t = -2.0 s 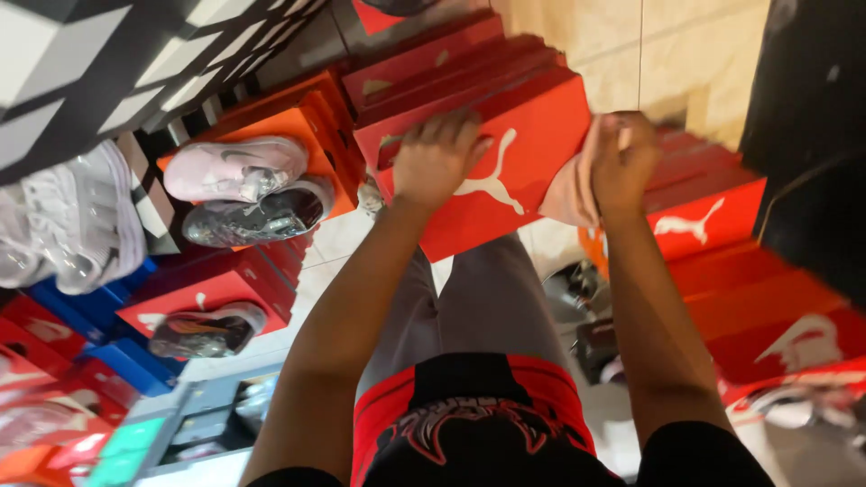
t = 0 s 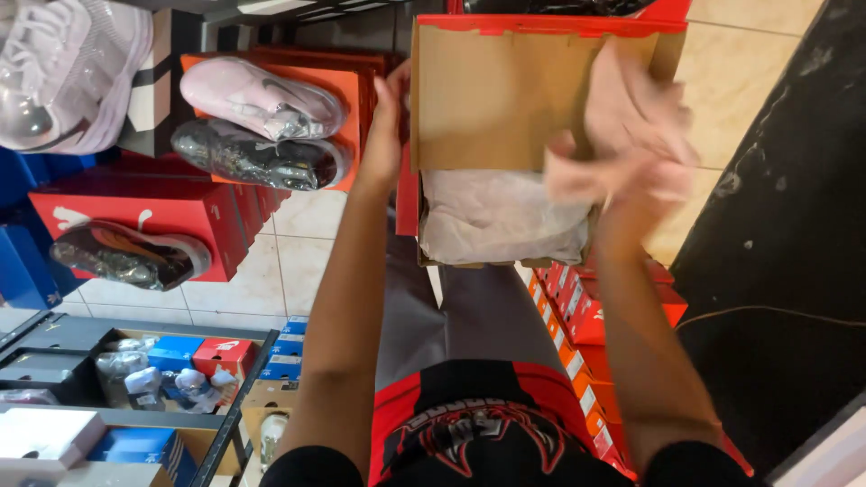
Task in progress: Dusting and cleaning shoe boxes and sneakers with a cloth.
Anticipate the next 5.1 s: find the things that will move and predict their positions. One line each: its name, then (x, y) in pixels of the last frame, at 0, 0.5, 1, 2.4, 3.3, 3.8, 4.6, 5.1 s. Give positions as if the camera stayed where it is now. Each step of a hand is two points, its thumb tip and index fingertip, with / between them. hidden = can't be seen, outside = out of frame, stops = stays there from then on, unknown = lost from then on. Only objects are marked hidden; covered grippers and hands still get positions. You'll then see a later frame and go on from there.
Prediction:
pink cloth: (631, 135) (564, 41) (581, 24) (452, 19) (434, 4) (509, 24) (579, 34) (459, 224)
red shoe box with white Puma logo: (521, 162) (521, 135) (499, 126) (511, 117) (509, 128) (517, 126) (500, 134) (513, 154)
left hand: (378, 83)/(425, 54) (426, 49)/(424, 18) (397, 42)/(397, 11) (383, 26)/outside (393, 49)/(393, 16) (403, 43)/(401, 8) (396, 48)/(396, 13) (383, 107)/(380, 60)
right hand: (660, 142)/(659, 128) (538, 92)/(560, 35) (546, 86)/(565, 45) (462, 58)/(458, 25) (432, 85)/(431, 55) (508, 80)/(504, 43) (532, 85)/(540, 52) (484, 231)/(475, 202)

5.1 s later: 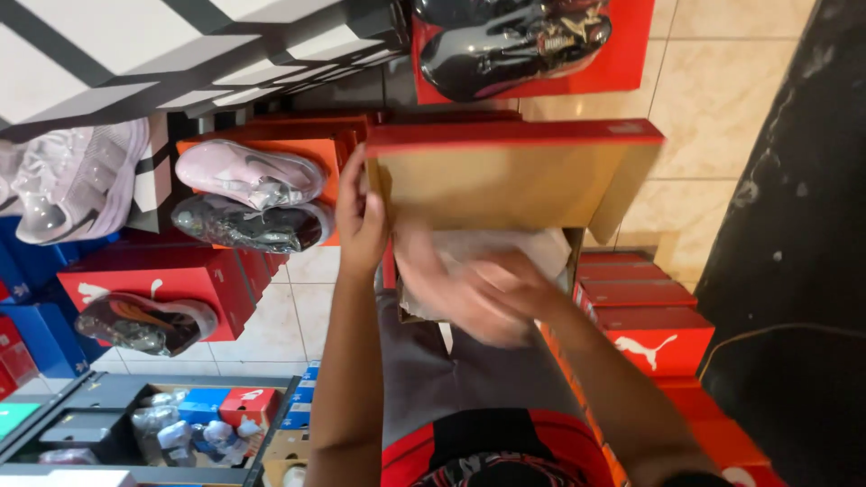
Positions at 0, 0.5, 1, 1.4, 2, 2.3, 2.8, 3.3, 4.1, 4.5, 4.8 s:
pink cloth: (453, 287) (662, 314) (668, 316) (811, 402) (815, 392) (822, 396) (813, 384) (818, 382) (742, 363) (598, 370) (628, 428)
red shoe box with white Puma logo: (494, 223) (520, 236) (493, 228) (630, 304) (680, 324) (682, 329) (690, 330) (692, 329) (681, 289) stops
left hand: (369, 197)/(363, 155) (422, 242)/(413, 215) (476, 247)/(474, 230) (662, 310)/(657, 294) (714, 344)/(700, 318) (730, 339)/(697, 305) (731, 340)/(718, 320) (717, 340)/(708, 317) (573, 326)/(568, 310) (385, 373)/(382, 346) (230, 455)/(230, 426)
right hand: (477, 292)/(467, 264) (671, 289)/(676, 280) (657, 259)/(681, 269) (804, 356)/(795, 350) (805, 358)/(817, 367) (816, 360)/(814, 360) (814, 354)/(820, 361) (821, 352)/(822, 353) (763, 369)/(755, 339) (608, 361)/(611, 319) (638, 418)/(652, 370)

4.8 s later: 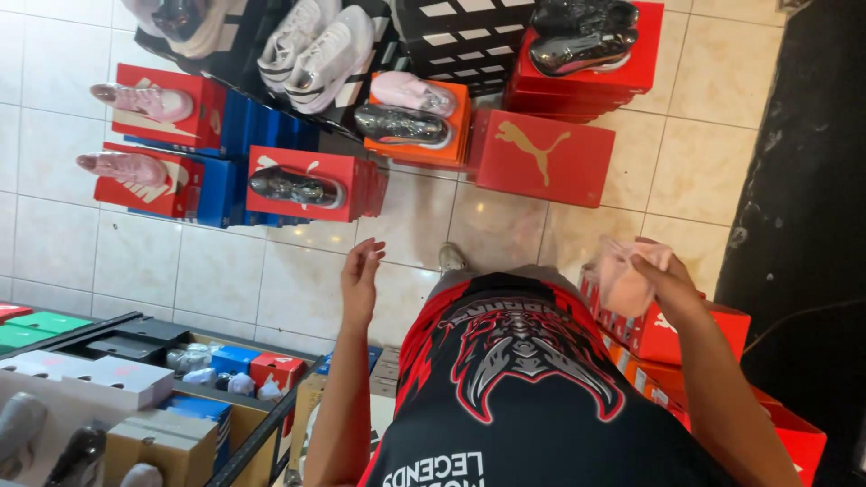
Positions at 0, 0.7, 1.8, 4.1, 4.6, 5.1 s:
pink cloth: (628, 277) (446, 127) (386, 143) (12, 16) (52, 29) outside
plastic-wrapped black sneaker with orange stripe: (402, 126) (402, 126) (358, 129) (81, 21) outside (188, 15)
left hand: (371, 252)/(372, 239) (367, 145)/(364, 137) (299, 122)/(296, 125) outside outside outside
right hand: (629, 255)/(638, 236) (444, 110)/(447, 106) (375, 118)/(386, 107) (4, 53)/outside (38, 34)/outside (230, 36)/outside

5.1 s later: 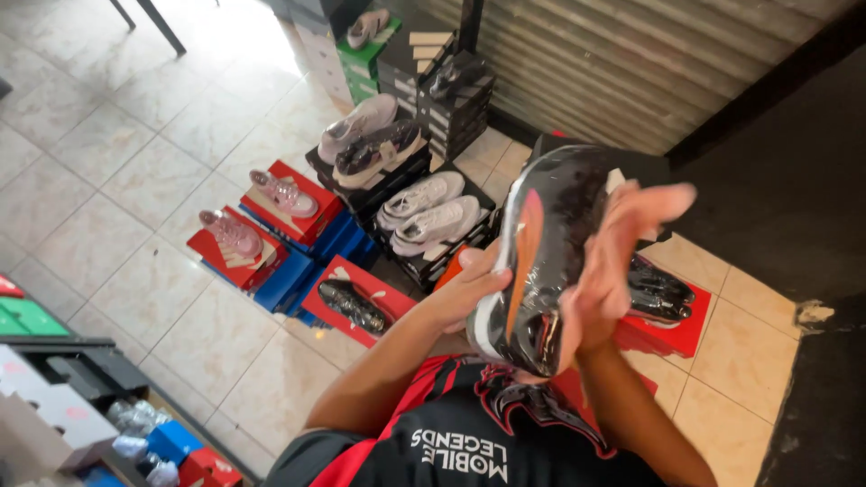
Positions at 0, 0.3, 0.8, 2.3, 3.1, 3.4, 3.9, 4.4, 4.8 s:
pink cloth: (612, 257) (551, 335) (590, 227) (532, 250) (547, 228) (539, 257) (578, 260) (581, 228) (557, 244)
plastic-wrapped black sneaker with orange stripe: (548, 257) (524, 228) (535, 230) (498, 227) (502, 251) (504, 235) (516, 256) (510, 249) (513, 238)
left hand: (524, 273)/(524, 229) (515, 270)/(496, 212) (519, 296)/(509, 225) (491, 279)/(468, 221) (491, 300)/(480, 234) (495, 296)/(479, 231) (502, 316)/(501, 253) (493, 311)/(498, 264) (491, 285)/(494, 238)
right hand: (572, 290)/(584, 258) (532, 305)/(577, 230) (534, 241)/(568, 166) (519, 212)/(516, 175) (544, 196)/(560, 165) (507, 227)/(552, 167) (575, 217)/(572, 183) (519, 271)/(551, 214) (514, 282)/(523, 239)

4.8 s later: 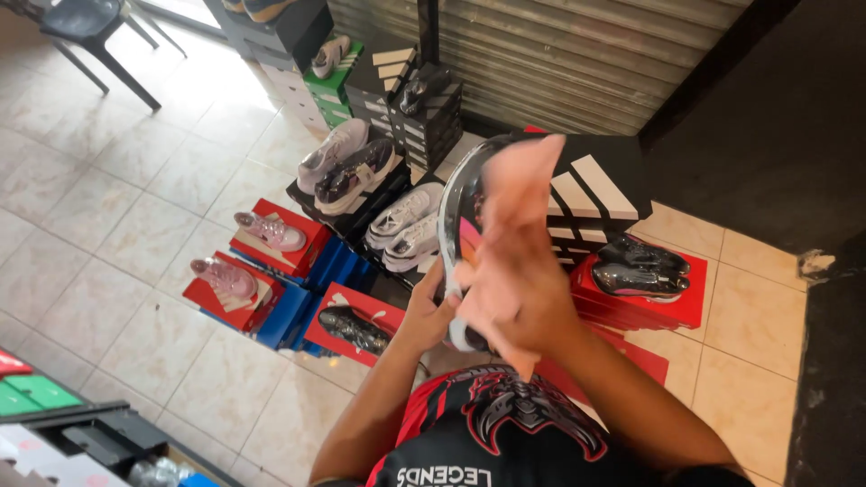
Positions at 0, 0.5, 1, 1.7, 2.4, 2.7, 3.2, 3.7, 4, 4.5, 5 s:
pink cloth: (511, 237) (490, 194) (475, 244) (577, 292) (595, 233) (556, 280) (567, 308) (546, 242) (544, 224) (528, 199) (517, 252)
plastic-wrapped black sneaker with orange stripe: (474, 237) (467, 215) (445, 182) (511, 223) (533, 235) (518, 219) (552, 235) (501, 269) (502, 276) (484, 281) (551, 260)
left hand: (463, 290)/(457, 240) (458, 262)/(461, 232) (447, 246)/(442, 217) (485, 246)/(500, 209) (496, 245)/(500, 201) (483, 230)/(491, 190) (518, 248)/(523, 208) (484, 276)/(505, 253) (482, 251)/(509, 233) (473, 246)/(501, 240) (518, 255)/(544, 267)
right hand: (479, 285)/(475, 240) (468, 281)/(449, 228) (478, 313)/(458, 271) (546, 237)/(553, 181) (560, 242)/(601, 177) (503, 310)/(549, 244) (573, 278)/(585, 223) (515, 282)/(512, 235) (517, 262)/(507, 225) (516, 257)/(510, 220) (511, 337)/(486, 288)

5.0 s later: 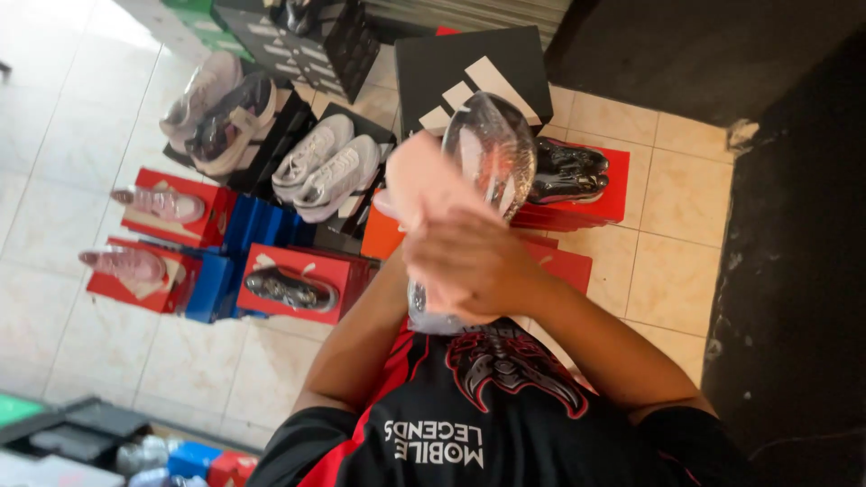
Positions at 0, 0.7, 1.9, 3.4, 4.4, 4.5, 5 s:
pink cloth: (433, 210) (581, 256) (772, 370) (715, 253) (713, 267) (718, 270) (809, 251)
plastic-wrapped black sneaker with orange stripe: (474, 203) (509, 286) (796, 278) (761, 227) (763, 233) (768, 235) outside
left hand: (439, 208)/(468, 212) (510, 249)/(525, 273) outside (723, 211)/(693, 210) (717, 242)/(701, 232) (721, 241)/(707, 233) (804, 254)/(813, 241)
right hand: (452, 302)/(412, 257) (579, 246)/(599, 211) (812, 346)/(800, 328) (741, 232)/(739, 232) (734, 253)/(736, 254) (739, 258)/(739, 258) (852, 248)/(840, 244)

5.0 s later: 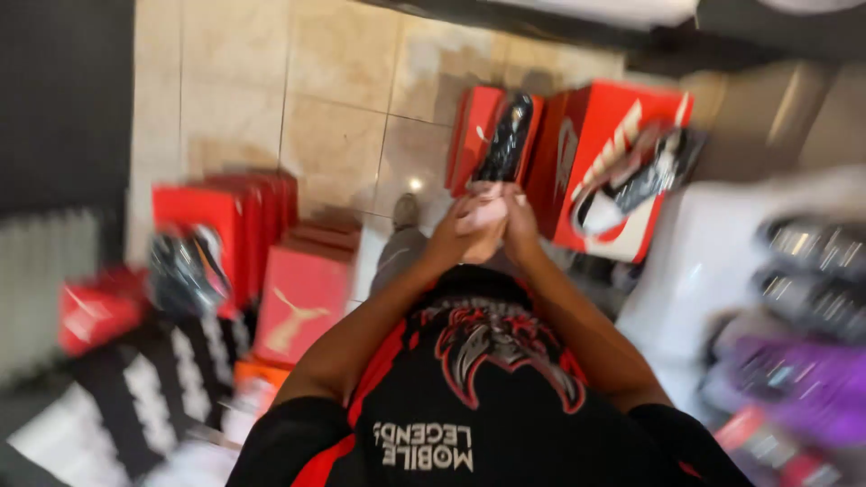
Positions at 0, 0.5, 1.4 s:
pink cloth: (484, 221) (269, 398) outside
left hand: (488, 224)/(483, 197) (251, 433)/(260, 396) outside
right hand: (506, 180)/(497, 183) (288, 435)/(300, 360) outside

